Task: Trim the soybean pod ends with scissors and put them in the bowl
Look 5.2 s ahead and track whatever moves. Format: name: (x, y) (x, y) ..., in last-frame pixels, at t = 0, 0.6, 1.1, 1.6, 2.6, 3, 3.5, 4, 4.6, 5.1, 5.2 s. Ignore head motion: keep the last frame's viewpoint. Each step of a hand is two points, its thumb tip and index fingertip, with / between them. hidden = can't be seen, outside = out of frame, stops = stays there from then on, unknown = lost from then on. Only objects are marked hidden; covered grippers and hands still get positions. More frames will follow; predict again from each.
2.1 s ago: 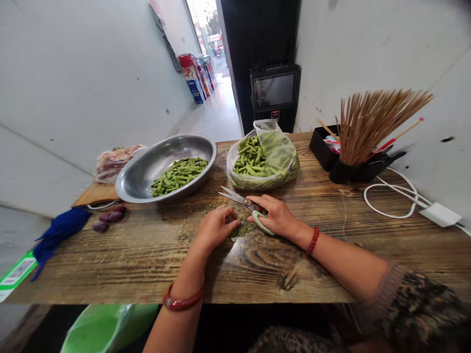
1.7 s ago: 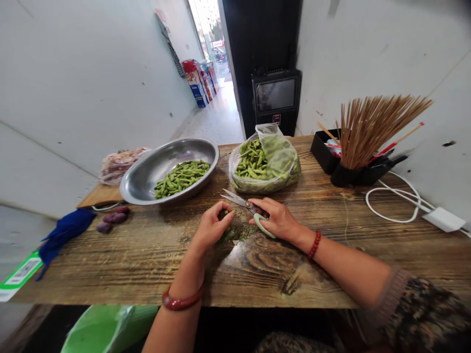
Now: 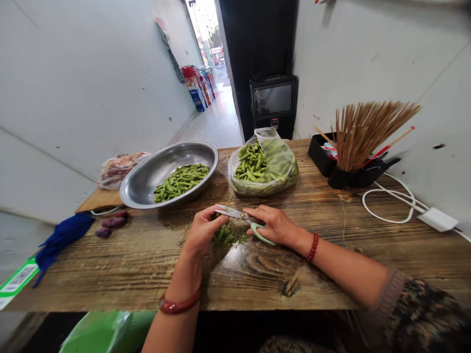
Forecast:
scissors with pale green handles: (245, 217) (249, 212) (247, 214) (247, 214) (252, 209) (251, 211) (250, 209) (249, 210) (247, 215) stops
green soybean pod: (217, 215) (225, 209) (222, 212) (222, 213) (211, 206) hidden hidden hidden hidden hidden hidden
green soybean pod: hidden hidden hidden hidden (221, 234) (221, 234) (217, 226) (228, 211) (224, 217) stops
left hand: (231, 216)/(231, 213) (227, 211)/(224, 209) (230, 213)/(227, 212) (230, 213)/(227, 213) (213, 207)/(211, 207) (214, 212)/(212, 213) (226, 229)/(223, 230) (234, 213)/(236, 213) (235, 216)/(237, 215) stops

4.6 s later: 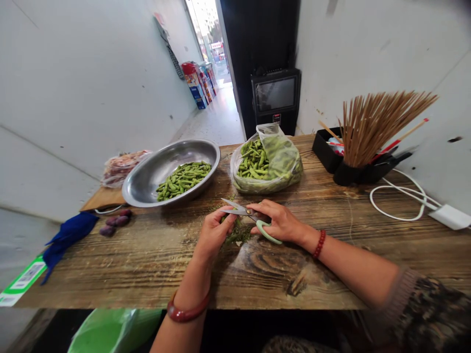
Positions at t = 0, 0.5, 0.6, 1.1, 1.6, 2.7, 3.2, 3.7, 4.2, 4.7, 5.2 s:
green soybean pod: (227, 215) (225, 217) (223, 216) (223, 210) (222, 209) (213, 218) hidden hidden hidden hidden hidden
green soybean pod: hidden hidden hidden hidden hidden (235, 224) (231, 222) (227, 216) (223, 208) (225, 211) (223, 214)
left hand: (238, 214)/(241, 213) (237, 215)/(240, 214) (236, 215)/(239, 213) (229, 212)/(230, 209) (227, 210)/(225, 207) (216, 208)/(216, 212) (238, 226)/(236, 225) (228, 212)/(225, 213) (227, 213)/(227, 209) (234, 215)/(226, 211) (232, 213)/(233, 212)
right hand: (253, 233)/(247, 208) (253, 233)/(246, 209) (253, 232)/(247, 209) (254, 228)/(250, 206) (253, 232)/(249, 204) (253, 228)/(250, 207) (254, 225)/(251, 205) (254, 223)/(252, 205) (254, 226)/(250, 206) (253, 232)/(249, 207) (253, 232)/(249, 207)

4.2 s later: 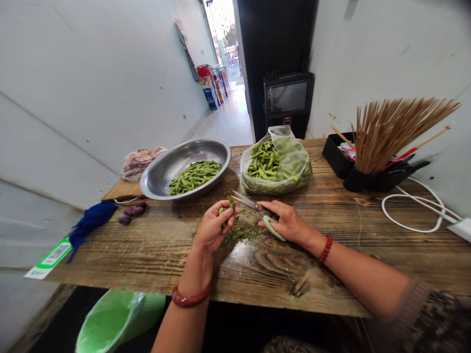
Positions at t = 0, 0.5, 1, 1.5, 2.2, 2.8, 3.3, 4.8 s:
left hand: (236, 209)/(235, 206) (241, 212)/(234, 208) (240, 210)/(240, 209) (241, 212)/(243, 211) (240, 212)/(241, 210) (238, 211)/(236, 210) (233, 209)/(231, 206) (237, 223)/(236, 223)

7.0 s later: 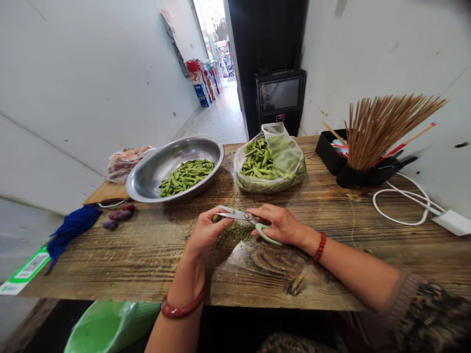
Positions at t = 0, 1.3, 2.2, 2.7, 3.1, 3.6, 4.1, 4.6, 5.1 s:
scissors with pale green handles: (249, 217) (250, 214) (251, 215) (255, 207) (254, 210) (254, 208) (255, 206) (255, 207) (252, 212)
green soybean pod: (218, 218) (220, 215) (220, 216) (218, 205) (159, 162) hidden hidden hidden hidden
green soybean pod: hidden hidden hidden hidden (220, 226) (220, 226) (221, 215) (231, 207) (227, 209)
left hand: (235, 218)/(234, 215) (233, 214)/(233, 210) (233, 216)/(234, 214) (219, 206)/(221, 201) (172, 154)/(175, 164) (217, 216)/(220, 216) (228, 215)/(227, 213) (235, 211)/(235, 205) (237, 212)/(233, 209)
right hand: (254, 235)/(247, 212) (254, 233)/(248, 208) (254, 234)/(248, 212) (256, 222)/(253, 204) (257, 224)/(253, 206) (256, 223)/(253, 204) (255, 223)/(253, 204) (255, 225)/(252, 202) (255, 230)/(251, 205)

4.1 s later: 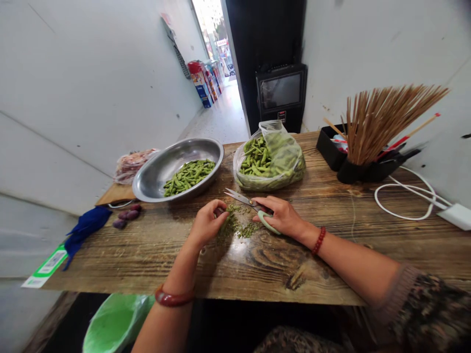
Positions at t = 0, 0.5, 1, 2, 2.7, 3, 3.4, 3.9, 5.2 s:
green soybean pod: (221, 213) (230, 205) (226, 207) (225, 210) (226, 206) (225, 208) (226, 210) (226, 211) hidden
left hand: (229, 213)/(227, 211) (235, 208)/(235, 203) (236, 210)/(232, 207) (239, 213)/(236, 210) (229, 206)/(226, 205) (231, 208)/(232, 204) (235, 210)/(236, 205) (235, 210)/(237, 208) (230, 217)/(227, 217)

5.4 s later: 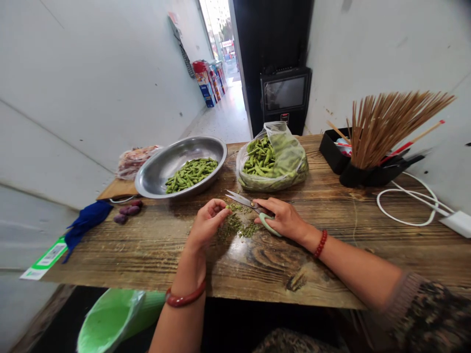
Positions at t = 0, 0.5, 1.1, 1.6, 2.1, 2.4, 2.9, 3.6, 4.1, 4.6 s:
green soybean pod: (222, 209) (226, 210) (224, 210) (225, 210) (222, 213) (224, 211) (225, 205) (230, 207) (197, 214) hidden
left hand: (231, 210)/(229, 207) (237, 211)/(236, 209) (238, 212)/(237, 211) (236, 212)/(236, 210) (236, 214)/(236, 213) (234, 211)/(233, 209) (227, 206)/(223, 205) (234, 208)/(230, 208) (197, 199)/(197, 206) (216, 221)/(219, 217)

